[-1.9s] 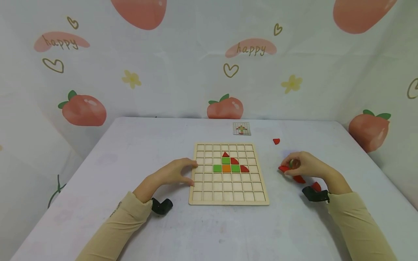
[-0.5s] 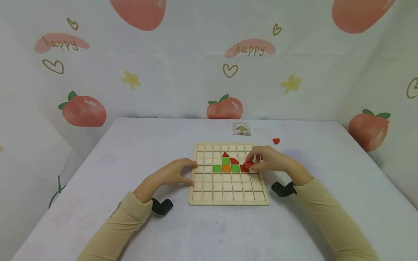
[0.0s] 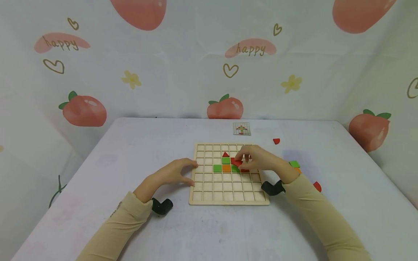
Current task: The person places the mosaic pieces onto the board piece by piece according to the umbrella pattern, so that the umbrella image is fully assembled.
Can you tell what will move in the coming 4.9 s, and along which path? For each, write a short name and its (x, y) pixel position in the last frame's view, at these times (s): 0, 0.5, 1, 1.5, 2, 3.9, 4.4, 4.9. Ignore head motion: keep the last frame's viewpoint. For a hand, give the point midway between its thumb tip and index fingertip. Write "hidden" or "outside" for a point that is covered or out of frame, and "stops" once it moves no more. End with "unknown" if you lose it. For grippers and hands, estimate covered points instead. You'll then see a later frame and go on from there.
red quarter-circle tile: (237, 163) (231, 162) (224, 161) (218, 160) stops
right hand: (236, 166) (228, 166) (221, 164) (216, 162) (215, 162) (216, 163) (228, 154) (259, 139)

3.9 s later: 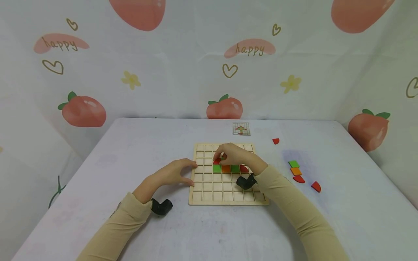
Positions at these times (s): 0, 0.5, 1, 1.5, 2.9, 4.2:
red quarter-circle tile: (276, 141) (276, 141) (276, 141) (276, 141) (277, 142) (262, 141)
right hand: (215, 163) (227, 154) (259, 139) (276, 137) (278, 141) (260, 142)

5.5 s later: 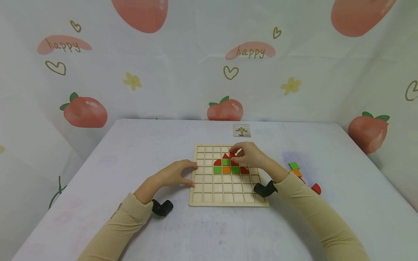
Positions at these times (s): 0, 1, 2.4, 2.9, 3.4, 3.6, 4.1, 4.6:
red quarter-circle tile: (232, 155) (217, 161) (209, 166) (209, 168) stops
right hand: (229, 157) (214, 164) (205, 169) stops

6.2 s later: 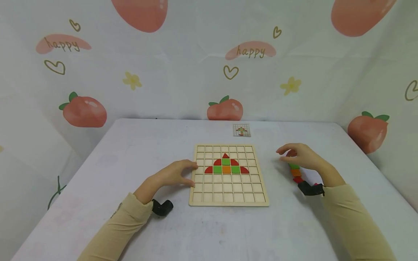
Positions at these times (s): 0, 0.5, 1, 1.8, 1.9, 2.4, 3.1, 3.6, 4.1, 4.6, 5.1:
green square tile: (294, 166) (294, 166) (294, 166) (294, 165) (294, 166) (295, 165) (285, 161) (274, 163) (265, 165) (256, 167) (248, 171)
right hand: (278, 157) (296, 164) (297, 168) (296, 168) (296, 168) (296, 167) (287, 164) (277, 166) (266, 168) (257, 169) (250, 173)

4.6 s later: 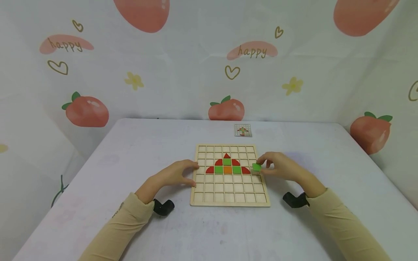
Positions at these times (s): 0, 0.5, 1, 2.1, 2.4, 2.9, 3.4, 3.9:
green square tile: (257, 167) (249, 171) (243, 173) (237, 176) (233, 177) (231, 178) stops
right hand: (258, 170) (251, 174) (244, 176) (237, 180) (233, 180) (230, 180) stops

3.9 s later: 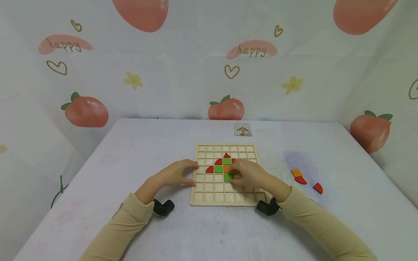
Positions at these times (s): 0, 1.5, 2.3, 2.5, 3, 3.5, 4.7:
right hand: (229, 180) (233, 181) (277, 166) (287, 167) (295, 173) stops

